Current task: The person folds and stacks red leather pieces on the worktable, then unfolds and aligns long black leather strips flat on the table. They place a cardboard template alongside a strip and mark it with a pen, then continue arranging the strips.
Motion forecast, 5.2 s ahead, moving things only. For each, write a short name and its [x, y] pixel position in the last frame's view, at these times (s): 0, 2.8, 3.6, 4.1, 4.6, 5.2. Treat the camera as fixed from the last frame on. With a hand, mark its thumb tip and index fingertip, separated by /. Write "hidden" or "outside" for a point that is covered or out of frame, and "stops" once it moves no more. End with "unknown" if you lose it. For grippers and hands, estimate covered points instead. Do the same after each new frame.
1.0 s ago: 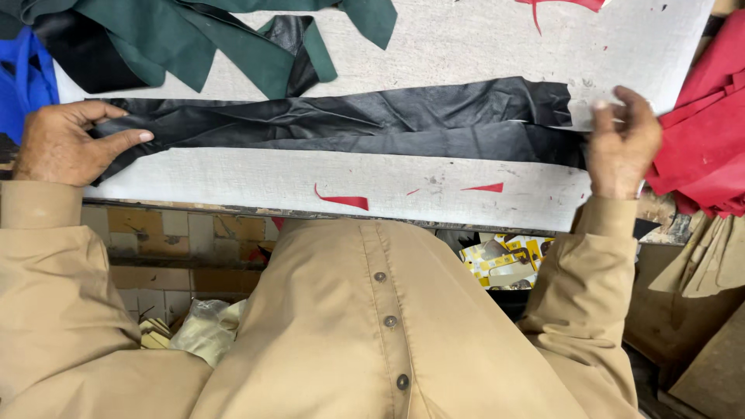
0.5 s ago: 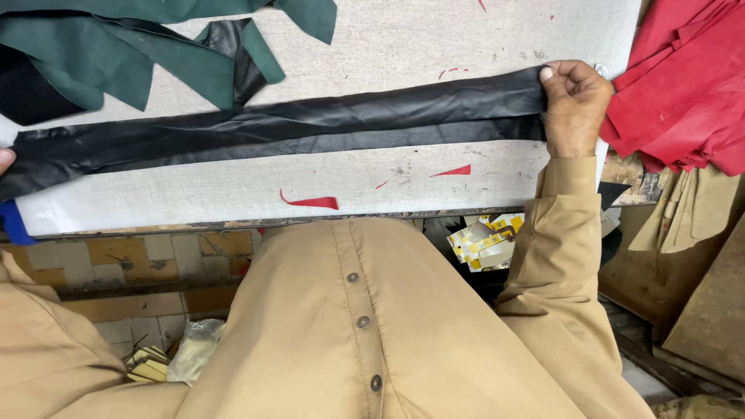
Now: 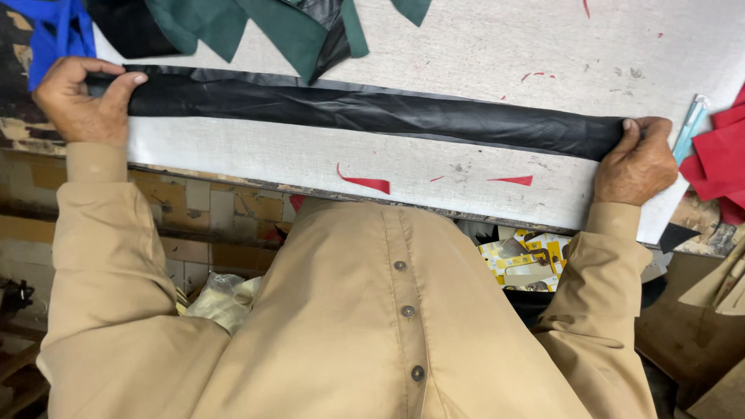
smooth black leather strip with green backing: hidden [592, 58] [527, 73] [434, 80] [425, 102] [383, 101]
wrinkled black leather strip: [367, 112] [388, 121] stops
pile of green and black leather strips: [239, 23] outside outside stops
left hand: [142, 83]/[124, 73] outside [264, 54]/[266, 37] [183, 30]/[199, 31] [146, 26]/[144, 35] [116, 68]/[93, 60]
right hand: [634, 118]/[635, 127] outside [707, 146]/[712, 144] unknown

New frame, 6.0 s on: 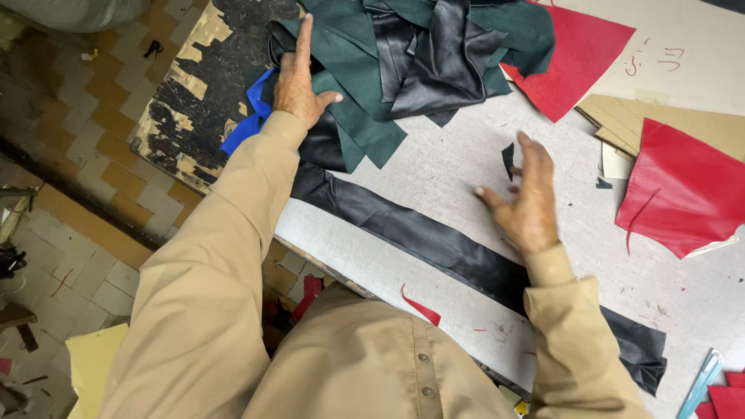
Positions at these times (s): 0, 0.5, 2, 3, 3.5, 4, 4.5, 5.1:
smooth black leather strip with green backing: [466, 256] [466, 256] [450, 251] [507, 202] [496, 192] [493, 190] [496, 193] [498, 193]
long black leather strip: hidden hidden [443, 268] [493, 222] [478, 202] stops
pile of green and black leather strips: [402, 58] [377, 15] [308, 84] stops
left hand: [344, 96]/[316, 8] [298, 14]/outside [310, 207]/[304, 179] [360, 134]/[355, 114] [351, 128]/[342, 108] [512, 291]/[532, 230] [510, 295]/[530, 238] [510, 294]/[529, 238]
right hand: [476, 191]/[521, 130] [393, 52]/outside [579, 342]/[610, 330] [517, 241]/[555, 219] [525, 222]/[563, 226] [542, 220]/[563, 224] [553, 223]/[578, 226] [541, 221]/[589, 224]

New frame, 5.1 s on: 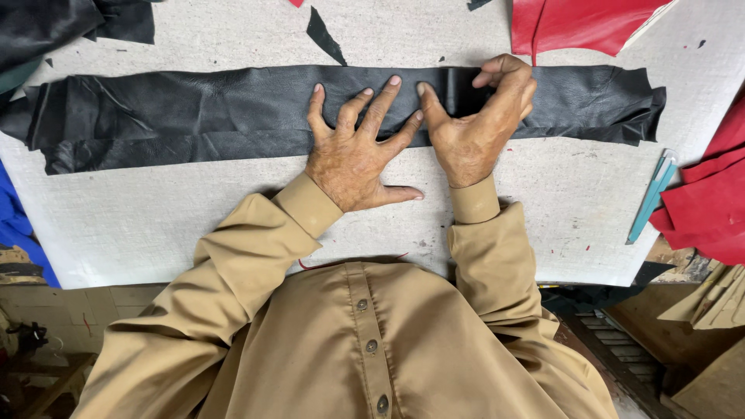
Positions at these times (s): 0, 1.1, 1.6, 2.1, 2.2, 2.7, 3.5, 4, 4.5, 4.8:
right hand: [422, 89]/[480, 67] [429, 80]/[489, 57] [440, 84]/[494, 60] [433, 99]/[493, 75] [434, 97]/[494, 74] [429, 98]/[494, 72] [442, 117]/[440, 92] [437, 124]/[427, 107] stops

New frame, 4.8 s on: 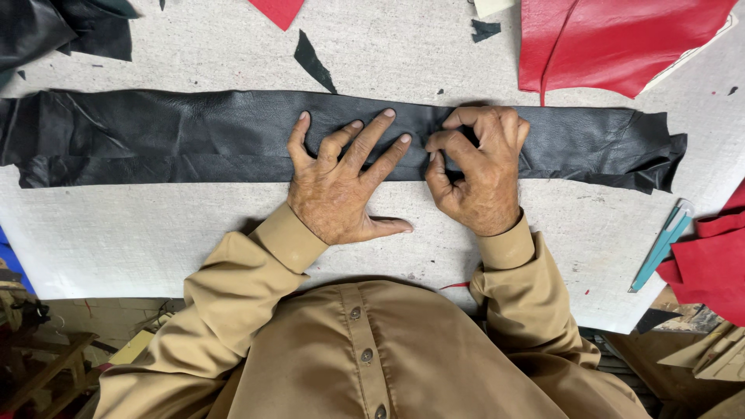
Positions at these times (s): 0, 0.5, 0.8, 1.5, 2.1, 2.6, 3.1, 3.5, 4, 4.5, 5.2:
smooth black leather strip with green backing: [328, 114] [330, 112] [328, 110] [328, 92] [380, 122] [359, 123] [356, 216] [339, 215] [325, 204] [333, 205] [266, 228]
left hand: [415, 229]/[405, 141] [408, 220]/[388, 132] [409, 215]/[374, 123] [387, 179]/[365, 108] [199, 118]/[177, 114] [174, 143]/[142, 125] [110, 210]/[89, 208] [118, 201]/[81, 192] [91, 180]/[56, 169] [76, 165]/[35, 157] [72, 171]/[39, 158]
right hand: [437, 160]/[426, 142] [381, 199]/[422, 125] [369, 209]/[412, 117] [577, 148]/[641, 117] [644, 145]/[680, 129] [634, 133]/[652, 129] [688, 212]/[685, 211] [578, 216]/[614, 199] [419, 252]/[521, 193] [188, 314]/[172, 203] [127, 305]/[102, 189]

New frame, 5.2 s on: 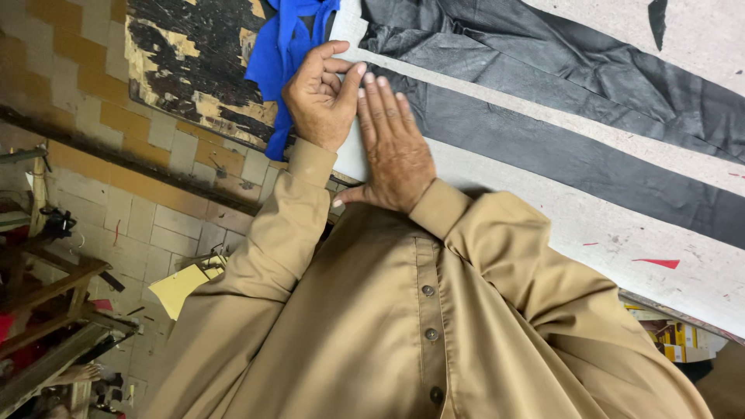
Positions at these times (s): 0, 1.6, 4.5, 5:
smooth black leather strip with green backing: [559, 155] [574, 151] stops
left hand: [360, 65]/[346, 44] [540, 179]/[549, 155] unknown
right hand: [334, 207]/[368, 91] [679, 218]/outside outside outside

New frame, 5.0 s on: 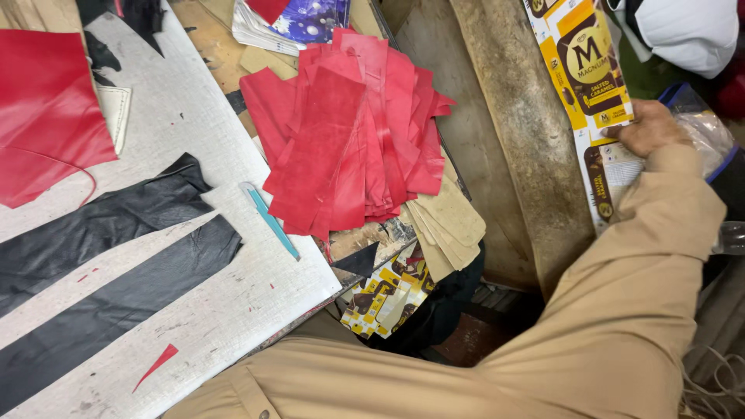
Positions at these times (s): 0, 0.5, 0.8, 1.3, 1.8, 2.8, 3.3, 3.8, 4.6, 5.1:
narrow cardboard template: [582, 81] [426, 1] outside outside outside outside outside outside outside outside
wide cardboard templates: [584, 64] outside outside [16, 47] outside outside outside outside outside outside
right hand: [594, 127]/[596, 106] [467, 22]/outside outside [134, 99]/[93, 39] outside [135, 127]/[63, 54] [116, 139]/[103, 102] [149, 175]/[92, 121] unknown

